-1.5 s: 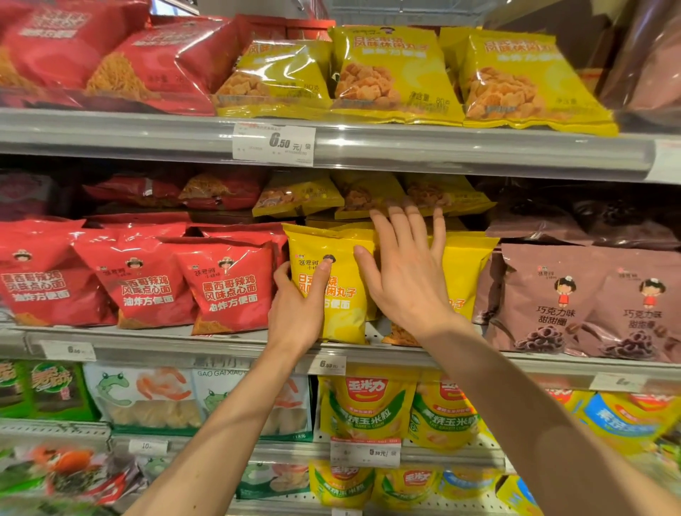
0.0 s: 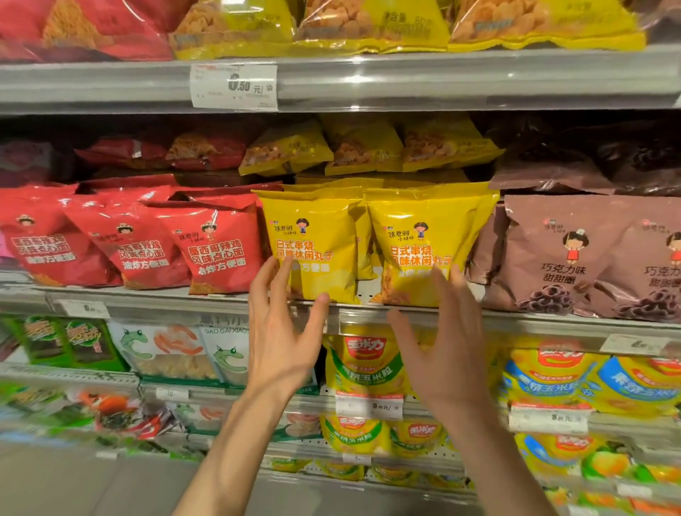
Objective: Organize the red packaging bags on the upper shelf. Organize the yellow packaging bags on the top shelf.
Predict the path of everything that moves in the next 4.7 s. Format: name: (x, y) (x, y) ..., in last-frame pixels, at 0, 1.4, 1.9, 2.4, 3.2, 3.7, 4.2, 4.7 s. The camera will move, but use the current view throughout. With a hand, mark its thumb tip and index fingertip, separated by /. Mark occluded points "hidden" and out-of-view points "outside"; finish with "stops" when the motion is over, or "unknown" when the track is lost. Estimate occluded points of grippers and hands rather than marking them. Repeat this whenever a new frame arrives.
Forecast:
red snack bag: (133, 243) (104, 236) (137, 235) (114, 239) (141, 239) stops
red snack bag: (213, 247) (193, 248) (219, 244) (208, 247) (217, 245) (220, 250) stops
left hand: (322, 294)/(289, 254) (114, 261)/(78, 212) (166, 255)/(117, 201) (133, 259)/(86, 209) (160, 246)/(151, 207) (124, 285)/(110, 238) (88, 387)/(102, 337) (193, 401)/(190, 350)
right hand: (395, 308)/(431, 269) (165, 263)/(231, 220) (197, 252)/(247, 210) (192, 257)/(238, 218) (195, 256)/(216, 209) (163, 287)/(206, 238) (134, 409)/(157, 370) (261, 416)/(288, 374)

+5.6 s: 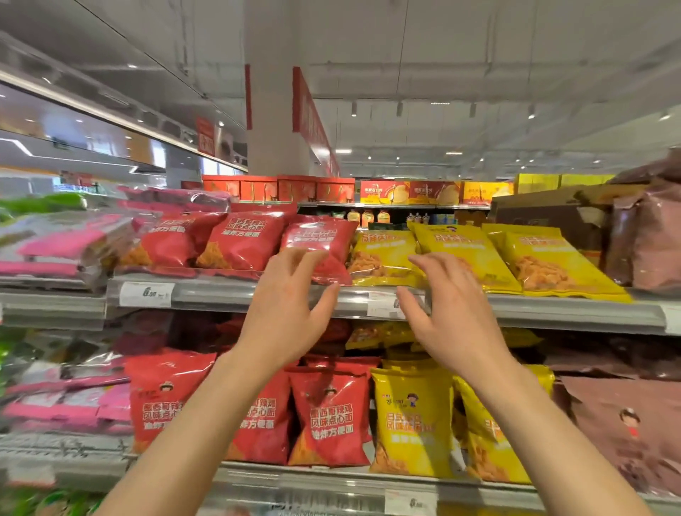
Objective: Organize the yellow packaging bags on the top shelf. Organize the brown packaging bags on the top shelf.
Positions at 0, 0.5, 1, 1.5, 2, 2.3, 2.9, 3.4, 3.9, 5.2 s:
brown chocolate snack bag: (658, 239) (658, 239) (658, 239) (658, 239) (658, 239) (658, 239) (658, 239) (674, 236) (667, 238) outside
left hand: (335, 286)/(328, 256) (345, 279)/(335, 248) (404, 282)/(393, 257) (464, 290)/(451, 260) (464, 293)/(449, 263) (553, 329)/(525, 285) outside outside outside outside/(674, 209)
right hand: (399, 290)/(412, 257) (388, 271)/(394, 247) (460, 276)/(461, 252) (523, 279)/(531, 260) (517, 289)/(533, 257) (604, 323)/(609, 278) outside outside outside outside

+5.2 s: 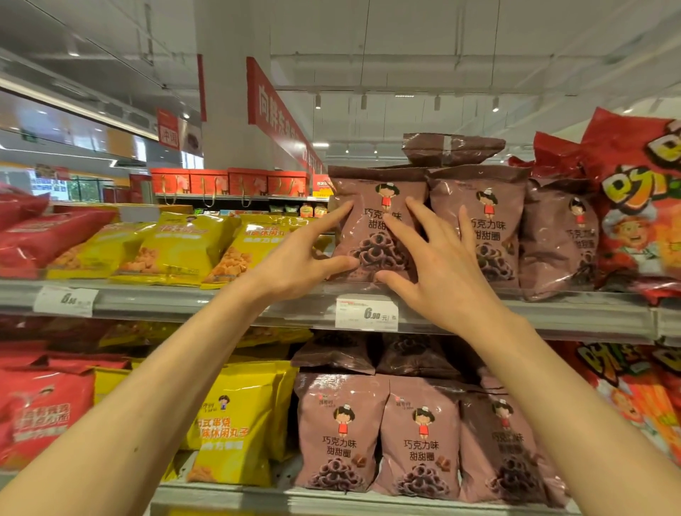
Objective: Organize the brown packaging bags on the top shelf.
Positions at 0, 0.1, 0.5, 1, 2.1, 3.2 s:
left hand: (357, 262)/(354, 197) (355, 263)/(351, 200) (363, 264)/(351, 210) (405, 226)/(393, 182) (479, 240)/(471, 196) (412, 240)/(397, 196)
right hand: (377, 271)/(385, 208) (374, 274)/(382, 210) (379, 262)/(381, 214) (428, 251)/(465, 189) (534, 262)/(574, 210) (464, 235)/(496, 191)

